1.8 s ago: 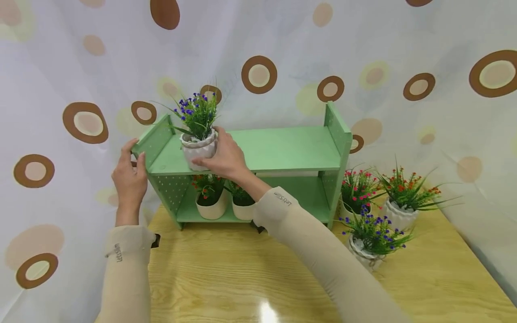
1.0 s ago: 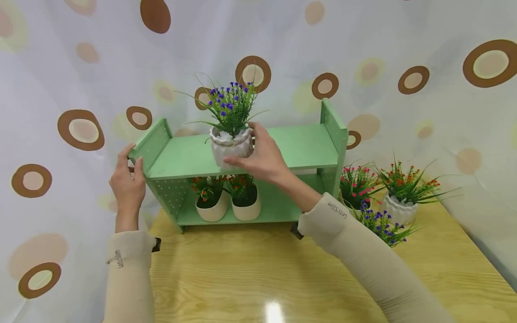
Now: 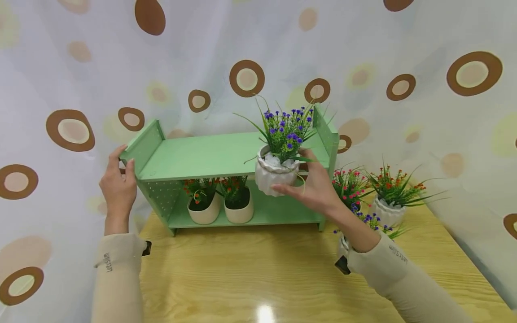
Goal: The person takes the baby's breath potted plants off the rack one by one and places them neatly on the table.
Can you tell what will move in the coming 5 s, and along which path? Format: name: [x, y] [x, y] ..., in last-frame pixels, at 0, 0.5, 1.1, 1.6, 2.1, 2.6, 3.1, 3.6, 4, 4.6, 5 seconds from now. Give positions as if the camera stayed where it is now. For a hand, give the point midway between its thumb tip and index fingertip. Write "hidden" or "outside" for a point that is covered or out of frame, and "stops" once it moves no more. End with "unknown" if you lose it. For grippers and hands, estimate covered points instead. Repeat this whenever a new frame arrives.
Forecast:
purple flowers in white ribbed pot: [280, 159] [304, 169] [334, 173] [376, 188] [414, 202] [427, 211] [426, 221] [421, 230] [417, 235] [414, 237] [407, 239]
right hand: [289, 166] [308, 177] [338, 184] [379, 194] [410, 206] [423, 216] [419, 226] [416, 230] [412, 236] stops

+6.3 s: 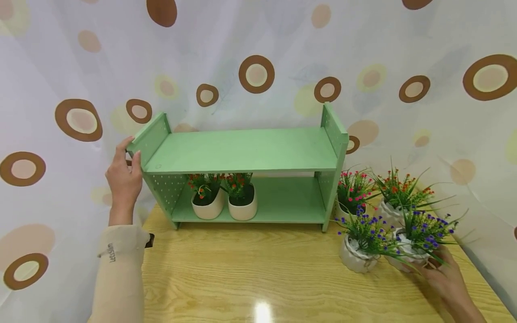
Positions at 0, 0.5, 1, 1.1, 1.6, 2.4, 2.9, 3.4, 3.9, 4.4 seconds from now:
purple flowers in white ribbed pot: [413, 244] [412, 244] [414, 244] [415, 246] [407, 253] stops
left hand: [146, 144] [147, 144] [145, 144] [145, 145] [147, 150] [174, 166] [221, 196] [242, 206] [242, 204] [247, 201]
right hand: [420, 238] [422, 239] [418, 241] [420, 242] [439, 221] [398, 160] [358, 135] [340, 136] stops

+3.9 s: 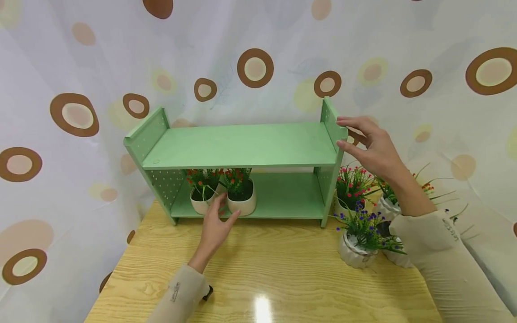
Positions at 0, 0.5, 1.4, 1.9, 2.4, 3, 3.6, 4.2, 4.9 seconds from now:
orange flowers in cream pot: [241, 195] [241, 195] [246, 196] [257, 202] [275, 215] [284, 221] [295, 231] [300, 241] [297, 245]
left hand: [241, 199] [246, 197] [250, 200] [259, 209] [274, 221] [283, 227] [293, 234] [298, 244] [295, 243]

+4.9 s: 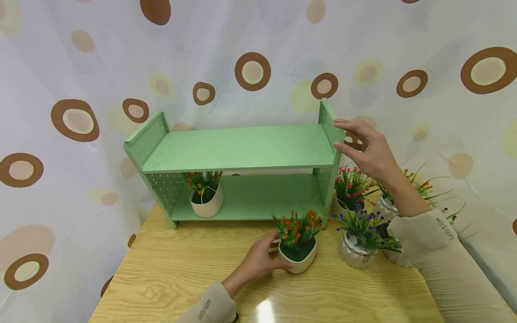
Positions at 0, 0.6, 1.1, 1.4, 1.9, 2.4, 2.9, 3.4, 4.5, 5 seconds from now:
orange flowers in cream pot: [206, 197] [206, 197] [206, 197] [206, 197] [206, 196] [214, 198] [230, 210] [236, 221] [248, 239] [248, 243]
left hand: [295, 244] [294, 244] [235, 206] [210, 199] [210, 197] [216, 203] [229, 215] [235, 227] [246, 243] [247, 247]

